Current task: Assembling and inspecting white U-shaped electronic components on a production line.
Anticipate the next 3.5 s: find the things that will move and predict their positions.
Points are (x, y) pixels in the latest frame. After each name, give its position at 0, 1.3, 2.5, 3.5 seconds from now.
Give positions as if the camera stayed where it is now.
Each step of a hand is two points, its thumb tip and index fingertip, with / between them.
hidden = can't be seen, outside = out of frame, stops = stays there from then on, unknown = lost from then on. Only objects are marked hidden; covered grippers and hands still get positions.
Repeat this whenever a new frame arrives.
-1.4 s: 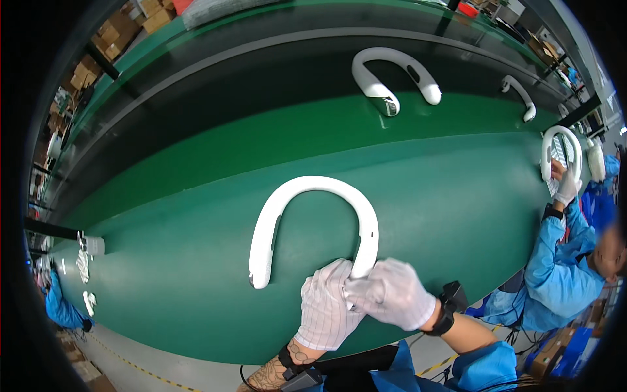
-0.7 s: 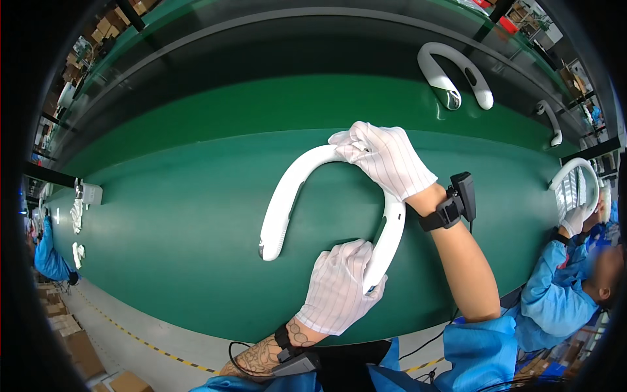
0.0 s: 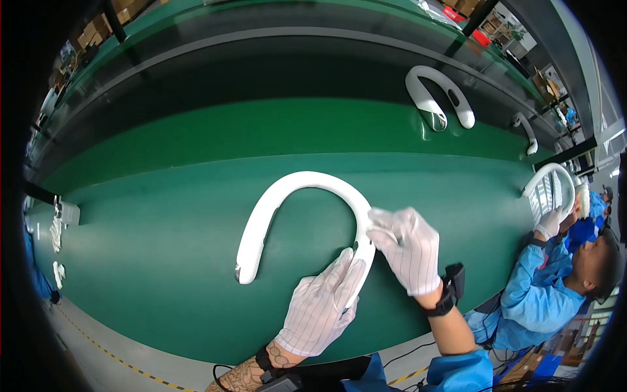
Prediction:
white U-shaped neck fan: (312, 179) (301, 180) (252, 189) (283, 183)
small white wiping cloth: (377, 221) (330, 174) (261, 172) (314, 304)
left hand: (348, 301)/(358, 262) (343, 301)/(355, 265) (232, 261)/(211, 240) (321, 324)/(303, 289)
right hand: (369, 229)/(379, 221) (320, 180)/(329, 172) (246, 189)/(258, 193) (325, 301)/(325, 298)

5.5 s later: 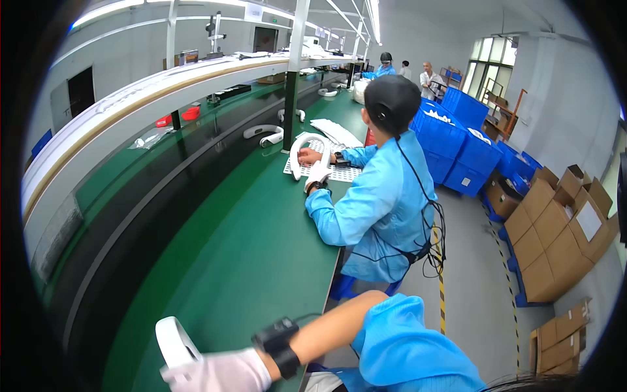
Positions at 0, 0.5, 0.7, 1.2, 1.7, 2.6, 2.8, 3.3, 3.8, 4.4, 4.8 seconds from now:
white U-shaped neck fan: (170, 333) (176, 348) (188, 391) (173, 365) (158, 282) (130, 347) (125, 295) hidden hidden (164, 301) (146, 310)
left hand: outside/(222, 389) outside outside outside (161, 354)/(137, 331) outside/(129, 389) outside (160, 371)/(133, 351) (161, 356)/(137, 338) (172, 303)/(159, 298) (139, 332)/(127, 323)
right hand: (193, 389)/(190, 380) outside (185, 388)/(187, 383) (160, 329)/(168, 334) (145, 266)/(141, 300) (98, 303)/(117, 307) (107, 345)/(120, 338) (119, 341)/(126, 334) (110, 316)/(110, 313) (141, 304)/(144, 295) (141, 288)/(154, 304)

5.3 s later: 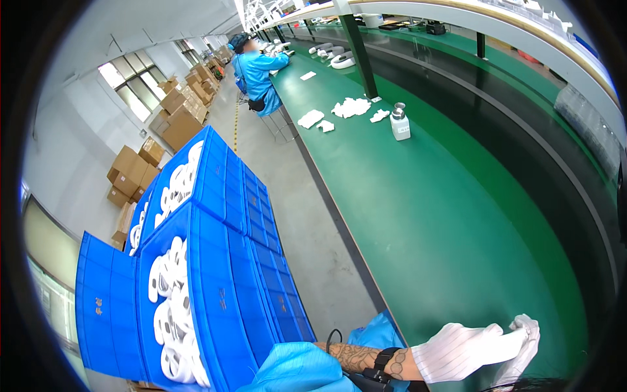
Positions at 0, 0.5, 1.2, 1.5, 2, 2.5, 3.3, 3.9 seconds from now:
white U-shaped neck fan: (509, 344) (491, 374) outside outside hidden hidden hidden hidden
left hand: (486, 350)/(504, 332) (469, 382)/(493, 370) outside outside unknown
right hand: (519, 328)/(516, 325) (507, 365)/(509, 349) outside/(482, 380) outside unknown

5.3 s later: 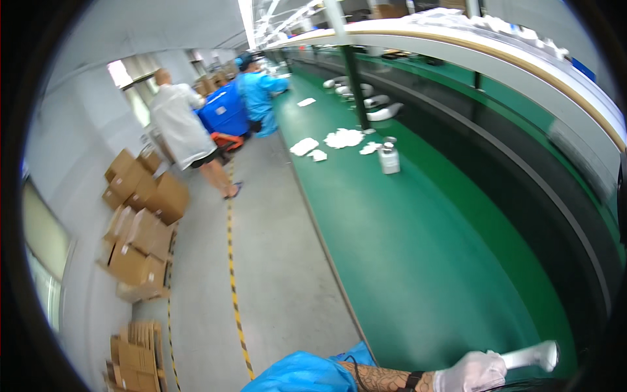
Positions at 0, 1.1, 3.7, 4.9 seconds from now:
white U-shaped neck fan: (524, 358) (478, 312) (470, 294) (468, 299)
left hand: outside/(495, 388) (396, 313)/(399, 312) (410, 297)/(415, 280) (419, 274)/(426, 258)
right hand: (481, 364)/(472, 367) (426, 342)/(429, 350) (425, 333)/(426, 334) (434, 315)/(435, 313)

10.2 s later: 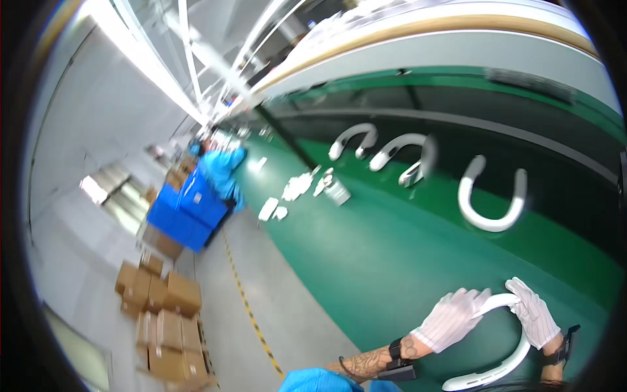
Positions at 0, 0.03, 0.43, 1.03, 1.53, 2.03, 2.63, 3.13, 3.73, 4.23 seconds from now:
white U-shaped neck fan: (509, 300) (506, 297) (491, 286) (487, 282) (475, 275) (450, 273) (469, 274) (519, 293) (458, 301) (442, 294)
small white wiping cloth: hidden hidden hidden (431, 291) (401, 286) (455, 255) (482, 279) hidden hidden hidden
left hand: (471, 308)/(475, 293) (471, 308)/(476, 290) (455, 305)/(451, 285) (431, 302)/(427, 294) (410, 317)/(401, 298) (406, 315)/(400, 287) (411, 311)/(426, 283) (432, 344)/(441, 311) (385, 297)/(410, 317) (364, 276)/(391, 280)
right hand: (506, 307)/(503, 287) (505, 304)/(500, 285) (506, 291)/(501, 279) (428, 301)/(436, 293) (403, 306)/(406, 299) (455, 263)/(458, 260) (477, 286)/(474, 283) (488, 291)/(466, 288) (393, 304)/(389, 302) (380, 293)/(376, 289)

